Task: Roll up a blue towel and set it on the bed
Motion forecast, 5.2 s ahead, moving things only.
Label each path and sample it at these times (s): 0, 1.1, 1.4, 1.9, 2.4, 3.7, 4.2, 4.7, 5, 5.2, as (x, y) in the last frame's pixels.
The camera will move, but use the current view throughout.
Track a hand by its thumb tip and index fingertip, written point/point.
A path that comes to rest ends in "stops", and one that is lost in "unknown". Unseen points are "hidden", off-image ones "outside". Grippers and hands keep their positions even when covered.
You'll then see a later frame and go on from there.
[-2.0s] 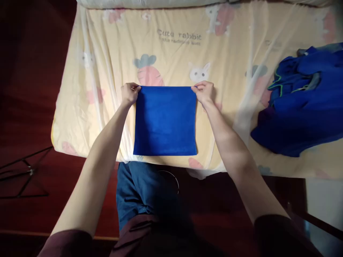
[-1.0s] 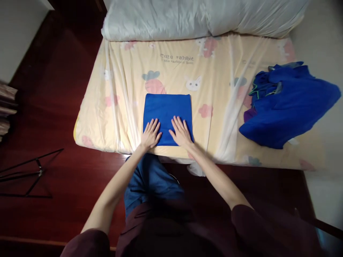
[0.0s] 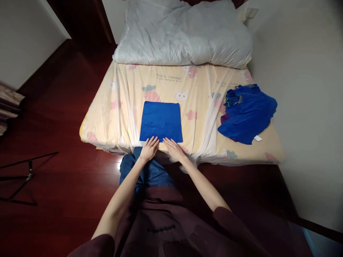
left hand: (158, 147)/(162, 140) (140, 133)/(141, 132) (140, 131)/(140, 132) (140, 131)/(140, 133) (140, 131)/(140, 133) (141, 132)/(139, 131) (144, 134)/(144, 130) (141, 135)/(143, 130) (141, 133)/(142, 130) (140, 132)/(141, 131)
right hand: (169, 147)/(161, 141) (182, 135)/(181, 135) (181, 134)/(181, 136) (182, 134)/(181, 136) (182, 134)/(181, 136) (181, 134)/(181, 132) (178, 137)/(176, 132) (180, 138)/(177, 131) stops

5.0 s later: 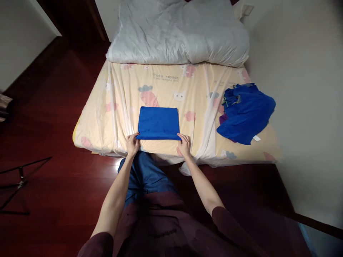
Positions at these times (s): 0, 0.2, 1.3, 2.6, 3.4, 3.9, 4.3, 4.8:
blue towel: (159, 124) (159, 125) (158, 129) (159, 129) (158, 129) (158, 132) stops

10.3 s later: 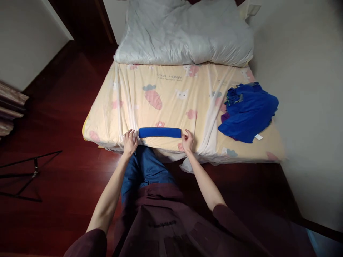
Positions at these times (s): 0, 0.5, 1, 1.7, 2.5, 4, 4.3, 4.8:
blue towel: (160, 132) (161, 132) (161, 131) (145, 114) (103, 110) (114, 108) stops
left hand: (137, 137)/(136, 130) (148, 133)/(150, 133) (147, 133)/(150, 129) (138, 129)/(136, 126) (104, 127)/(104, 124) (166, 176)/(170, 173) stops
right hand: (184, 134)/(184, 130) (176, 136)/(177, 138) (175, 127)/(178, 131) (144, 108)/(149, 99) (85, 102)/(88, 93) (235, 137)/(238, 135) (238, 135)/(240, 134) (236, 132)/(238, 128)

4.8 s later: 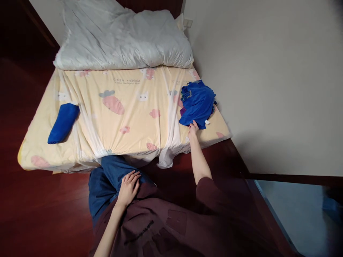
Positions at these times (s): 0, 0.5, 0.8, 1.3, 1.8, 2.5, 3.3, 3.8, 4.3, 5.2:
blue towel: (198, 107) (144, 128) (130, 141) (129, 147) (129, 146) (127, 156) (107, 177) (96, 182) (122, 153) (129, 142)
left hand: (138, 180)/(142, 176) (127, 179)/(123, 170) (113, 187)/(104, 180) (103, 188)/(103, 186) (95, 193)/(96, 191) (111, 182)/(108, 182) (43, 236)/(43, 226) outside (11, 187)/(14, 183) outside/(13, 174)
right hand: (190, 124)/(191, 120) (125, 161)/(118, 165) (109, 190)/(99, 194) (129, 170)/(129, 164) (130, 156)/(133, 155) (110, 185)/(110, 179) (132, 170)/(129, 170) (155, 158)/(153, 158) (185, 120)/(179, 118) (208, 126)/(204, 127)

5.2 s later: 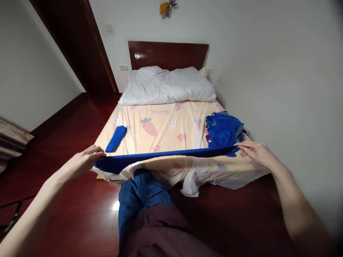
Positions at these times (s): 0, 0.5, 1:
blue towel: (166, 153) (168, 151) (168, 118)
left hand: (99, 156)/(106, 159) (114, 129)/(119, 131) (120, 122)/(125, 121)
right hand: (239, 147)/(235, 148) (219, 128)/(218, 130) (217, 124)/(213, 122)

